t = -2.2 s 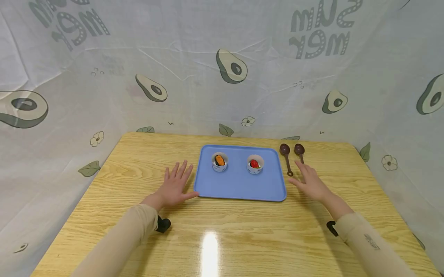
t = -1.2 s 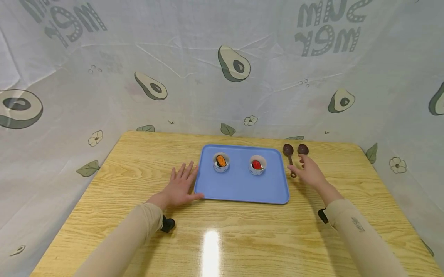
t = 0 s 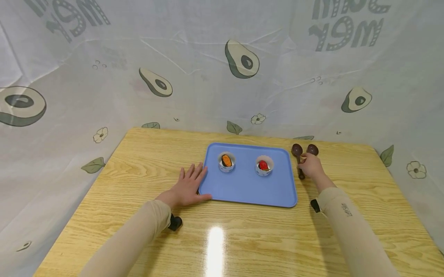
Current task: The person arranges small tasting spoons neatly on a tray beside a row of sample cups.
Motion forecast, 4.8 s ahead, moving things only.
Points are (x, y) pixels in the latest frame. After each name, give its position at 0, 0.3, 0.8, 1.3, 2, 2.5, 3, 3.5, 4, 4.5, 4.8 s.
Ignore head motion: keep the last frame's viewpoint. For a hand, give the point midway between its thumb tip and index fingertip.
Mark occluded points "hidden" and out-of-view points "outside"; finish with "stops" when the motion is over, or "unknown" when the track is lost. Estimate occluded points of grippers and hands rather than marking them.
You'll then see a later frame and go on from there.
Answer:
dark brown spoon: (299, 160) (298, 160) (296, 161) (296, 161) (302, 158) (298, 156) (293, 156) (277, 157) (265, 159) (253, 163) (248, 166)
right hand: (295, 160) (294, 161) (292, 162) (292, 162) (297, 159) (294, 157) (287, 156) (272, 157) (259, 159) (247, 164) (244, 167)

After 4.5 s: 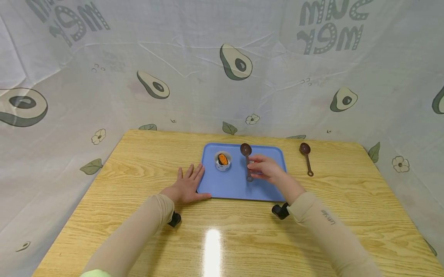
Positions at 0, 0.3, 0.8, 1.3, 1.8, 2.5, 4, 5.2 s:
dark brown spoon: (248, 161) (244, 164) (242, 167) (239, 171) (238, 174) stops
right hand: (242, 162) (239, 165) (237, 168) (234, 171) (234, 174) (233, 175) (234, 173) (288, 141)

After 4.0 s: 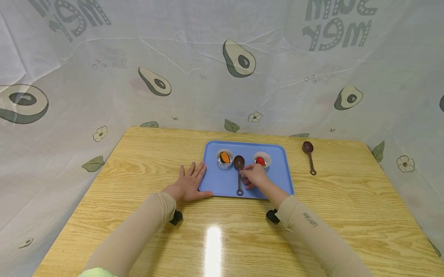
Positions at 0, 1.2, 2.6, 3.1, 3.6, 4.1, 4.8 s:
right hand: (236, 171) (291, 140) (309, 153) (304, 158) (304, 158) (305, 156) (297, 154)

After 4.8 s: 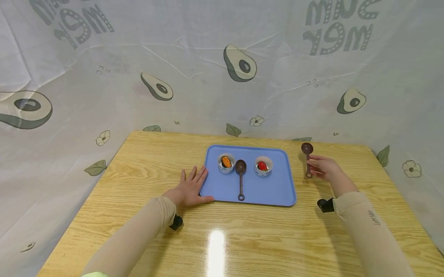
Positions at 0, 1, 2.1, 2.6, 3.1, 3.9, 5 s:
dark brown spoon: (308, 159) (299, 160) (289, 166) (285, 170) (282, 172) (279, 177) (277, 181)
right hand: (300, 159) (291, 160) (282, 167) (278, 170) (277, 173) (274, 177) (273, 181)

